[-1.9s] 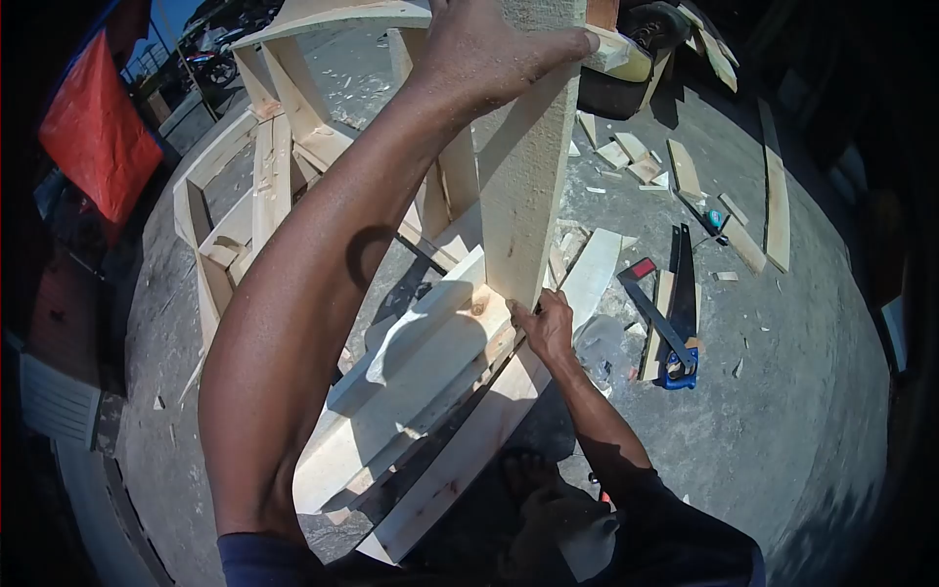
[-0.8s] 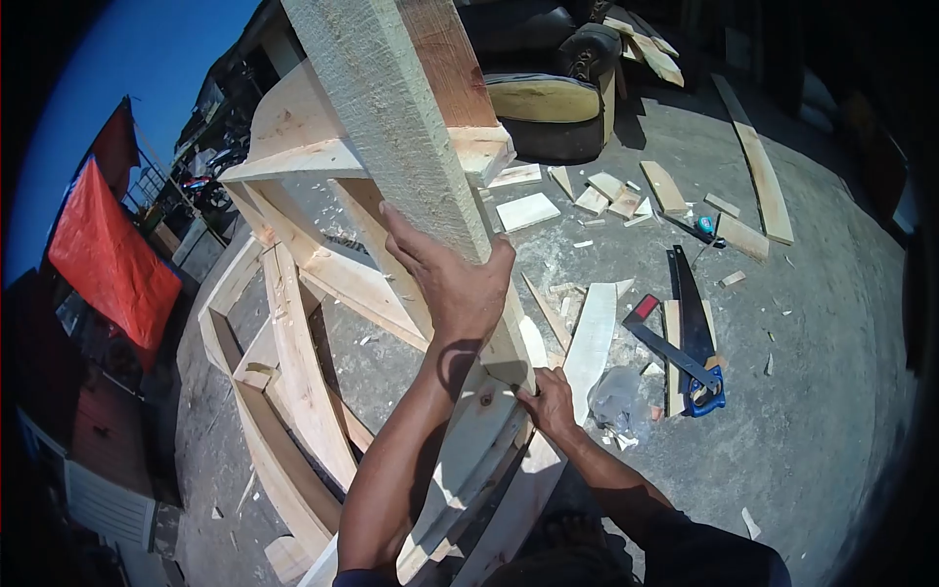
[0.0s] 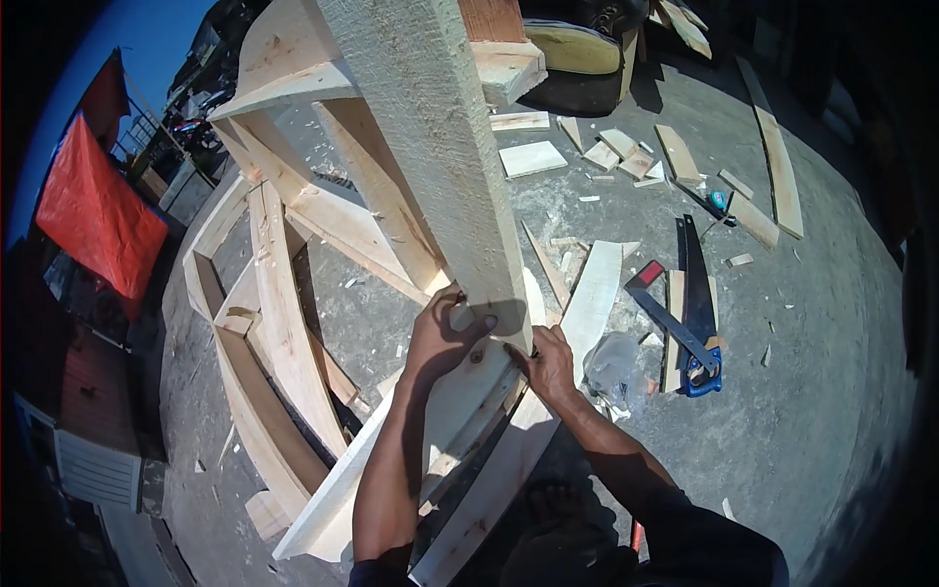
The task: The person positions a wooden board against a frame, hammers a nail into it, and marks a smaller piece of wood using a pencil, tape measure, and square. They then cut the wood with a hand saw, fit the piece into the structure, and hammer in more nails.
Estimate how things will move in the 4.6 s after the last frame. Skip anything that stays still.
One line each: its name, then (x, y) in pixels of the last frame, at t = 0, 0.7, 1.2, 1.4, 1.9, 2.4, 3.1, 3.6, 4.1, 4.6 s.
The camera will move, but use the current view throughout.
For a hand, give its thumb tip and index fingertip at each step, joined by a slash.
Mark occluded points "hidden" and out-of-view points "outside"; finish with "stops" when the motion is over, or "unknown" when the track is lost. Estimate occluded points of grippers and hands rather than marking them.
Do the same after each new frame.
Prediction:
long pale wooden board: (440, 161) (500, 171) (522, 144) (508, 136) (466, 121) (456, 115) (453, 115) (427, 146) (429, 149) (498, 94)
orange-handled claw hammer: (637, 536) (637, 536) (637, 536) (637, 536) (637, 536) (637, 536) (637, 536) (637, 536) (645, 514) (594, 406)
left hand: (493, 328)/(467, 278) (477, 332)/(473, 311) (479, 322)/(473, 299) (480, 323)/(471, 292) (481, 321)/(482, 299) (481, 317)/(481, 288) (480, 319)/(483, 291) (487, 304)/(473, 266) (488, 299)/(463, 254) (537, 320)/(449, 261)
right hand: (512, 347)/(521, 328) (509, 349)/(515, 336) (510, 346)/(515, 335) (510, 346)/(516, 334) (509, 349)/(518, 333) (509, 350)/(517, 334) (509, 350)/(517, 333) (554, 390)/(566, 349) (612, 522)/(633, 509) (653, 426)/(657, 394)

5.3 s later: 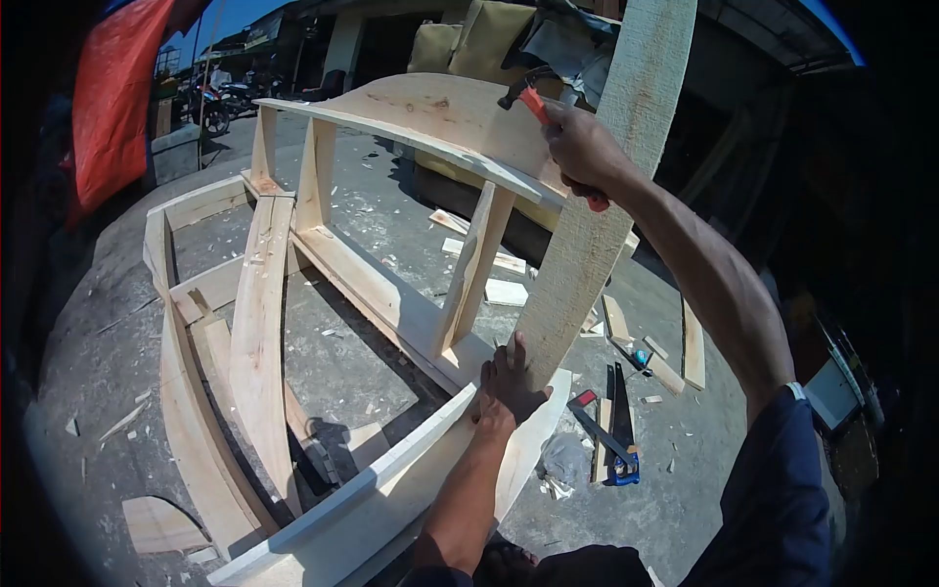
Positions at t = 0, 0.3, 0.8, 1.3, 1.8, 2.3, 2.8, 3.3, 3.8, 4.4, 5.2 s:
long pale wooden board: (594, 227) (584, 242) (599, 207) (594, 224) (578, 255) (578, 255) (580, 259) (582, 259) (552, 265) (536, 241) (537, 253)
orange-handled claw hammer: (543, 117) (532, 164) (707, 111) (695, 138) (689, 245) (685, 246) (689, 250) (690, 252) (707, 304) (553, 531) (608, 537)
left hand: (544, 386)/(512, 327) (547, 388)/(516, 329) (546, 390)/(512, 330) (549, 393)/(516, 329) (564, 357)/(526, 294) (571, 352)/(545, 280) (573, 353)/(546, 280) (571, 352)/(550, 279) (570, 351)/(541, 280) (570, 347)/(536, 279) (565, 348)/(531, 280)
right hand: (548, 122)/(539, 122) (544, 159)/(541, 149) (659, 127)/(697, 123) (667, 163)/(676, 156) (663, 160)/(671, 152) (662, 163)/(668, 156) (663, 171)/(669, 165) (666, 170)/(669, 166) (662, 328)/(661, 320) (562, 546)/(564, 539) (594, 554)/(598, 548)

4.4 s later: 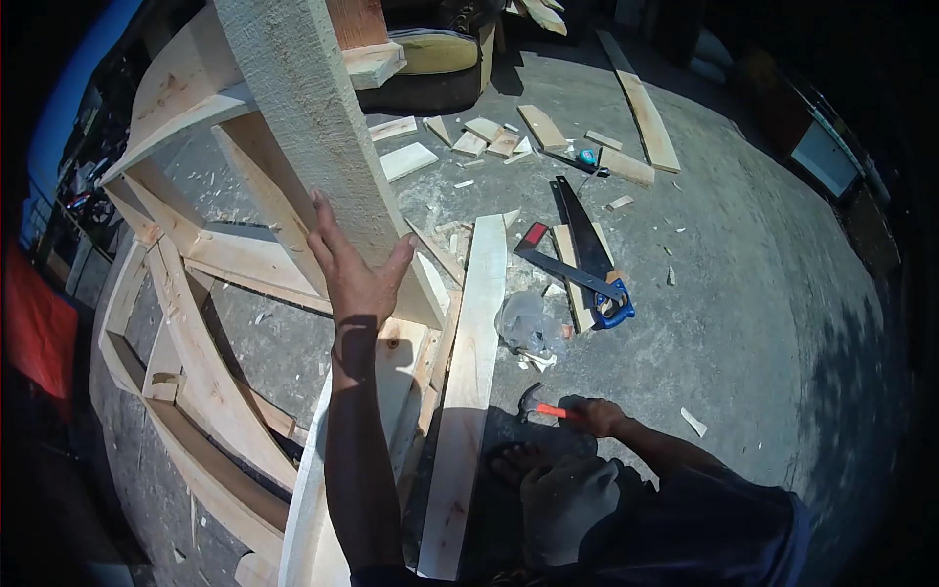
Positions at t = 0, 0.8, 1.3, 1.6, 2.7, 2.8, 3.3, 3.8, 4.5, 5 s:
long pale wooden board: (315, 132) (318, 147) (323, 327) (425, 338) (422, 293) stops
orange-handled claw hammer: (552, 411) (623, 389) (622, 372) stops
turquoise tape measure: (585, 158) (585, 158) (585, 158) (585, 158) (549, 153) (529, 196) (398, 384) (404, 357) (413, 318) (502, 344)
black pencil: hidden hidden (344, 199) (344, 199) (344, 199) (344, 199) (344, 199) (344, 199) (448, 193) (512, 314)
left hand: (413, 237)/(313, 189) (402, 244)/(300, 199) (440, 310)/(365, 292) (412, 363)/(411, 350) (518, 313)/(514, 323) (503, 280)/(504, 290) (410, 371)/(395, 374) (411, 302)/(405, 273) (415, 316)/(409, 305) (508, 332)/(490, 337)
right hand: (571, 421)/(573, 409) (616, 410)/(619, 401) (523, 281)/(509, 277) (526, 229)/(517, 224) (547, 156)/(552, 146) (538, 202)/(528, 186) (411, 190)/(406, 187) (360, 201)/(350, 188) (465, 197)/(457, 202) (511, 343)/(499, 345)

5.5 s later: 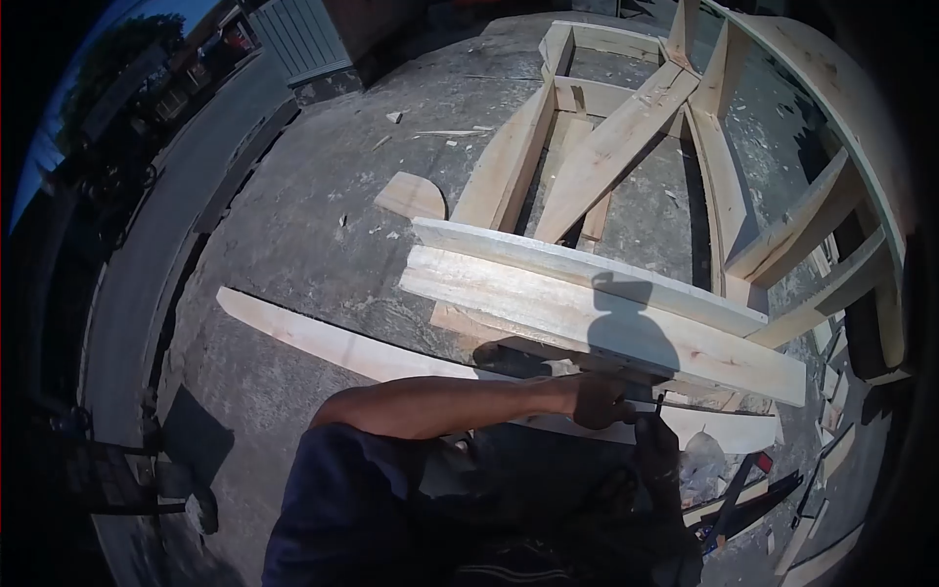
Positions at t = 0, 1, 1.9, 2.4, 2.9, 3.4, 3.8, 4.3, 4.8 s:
long pale wooden board: (602, 323) (626, 305) (598, 325) (614, 348) (611, 335) (608, 336) (599, 338) (606, 336) (602, 327)
black pencil: (659, 406) hidden (795, 405) (815, 449) (800, 425) (814, 438) (812, 397) (803, 466) (784, 474)
metal try square with red handle: (738, 484) (725, 475) (762, 396) (790, 426) (775, 411) (776, 413) (778, 415) (782, 420) (783, 446)
left hand: (631, 405)/(621, 406) (755, 411)/(782, 382) (775, 403)/(791, 363) (774, 416)/(797, 389) (771, 419)/(807, 375) (777, 413)/(804, 386) (778, 413)/(805, 384) (775, 420)/(799, 387) (746, 411)/(773, 365)
right hand: (641, 415)/(629, 416) (725, 496)/(736, 497) (791, 401)/(775, 414) (811, 435)/(795, 441) (796, 424)/(782, 432) (807, 420)/(797, 429) (808, 387)/(807, 384) (802, 448)/(799, 445) (789, 460)/(778, 465)

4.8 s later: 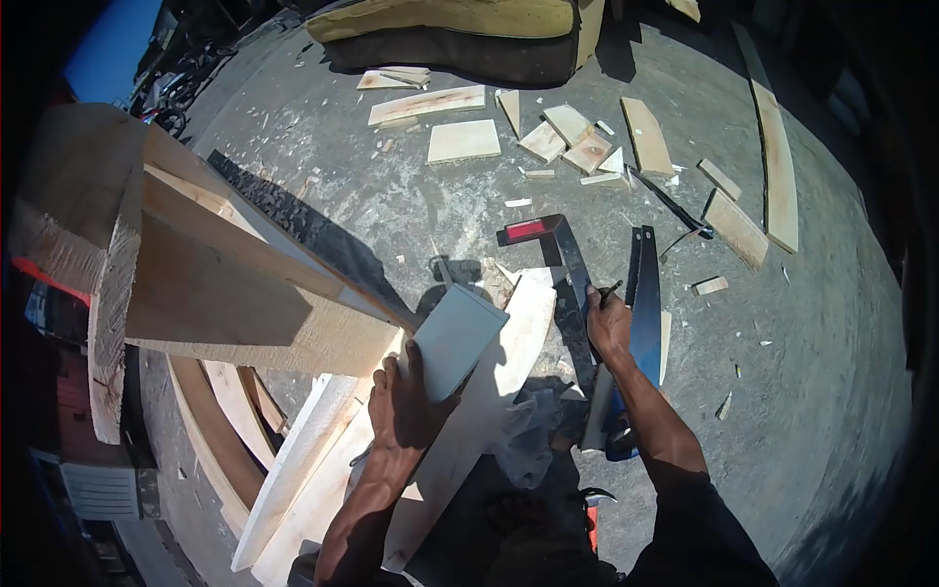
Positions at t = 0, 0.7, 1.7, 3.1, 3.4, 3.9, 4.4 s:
long pale wooden board: (374, 426) (324, 487) (315, 485) (322, 496) (319, 485) stops
metal try square with red handle: (575, 271) (569, 296) stops
blue-handled hand saw: (644, 330) (642, 354) (678, 224) (449, 352) (478, 364) (477, 369) (475, 380)
left hand: (451, 400)/(408, 342) (409, 424)/(373, 384) (409, 422)/(373, 379) (409, 410)/(387, 365) (420, 402)/(388, 356) stops
right hand: (592, 281)/(594, 294) (625, 458)/(626, 435) (742, 268)/(770, 216) (492, 426)/(484, 362) (524, 445)/(519, 384) (527, 445)/(519, 386) (520, 456)/(513, 400)

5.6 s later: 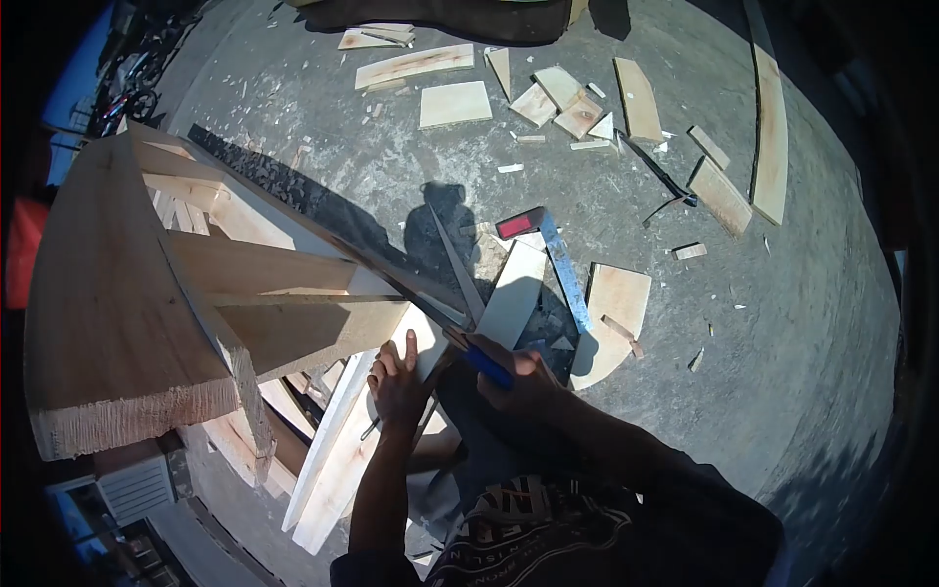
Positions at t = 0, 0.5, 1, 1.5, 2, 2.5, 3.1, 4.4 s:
long pale wooden board: (367, 426) (364, 424) (361, 423) (365, 422) (358, 424) (356, 438) (355, 441) (357, 447)
blue-handled hand saw: (425, 311) (423, 304) (489, 355) (516, 378) (493, 373) (411, 311) (454, 353) (412, 334)
right hand: (482, 376)/(474, 330) (495, 383)/(489, 333) (549, 428)/(539, 379) (586, 468)/(581, 419) (571, 473)/(567, 420) (476, 381)/(471, 336) (526, 427)/(515, 380) (482, 380)/(473, 342)

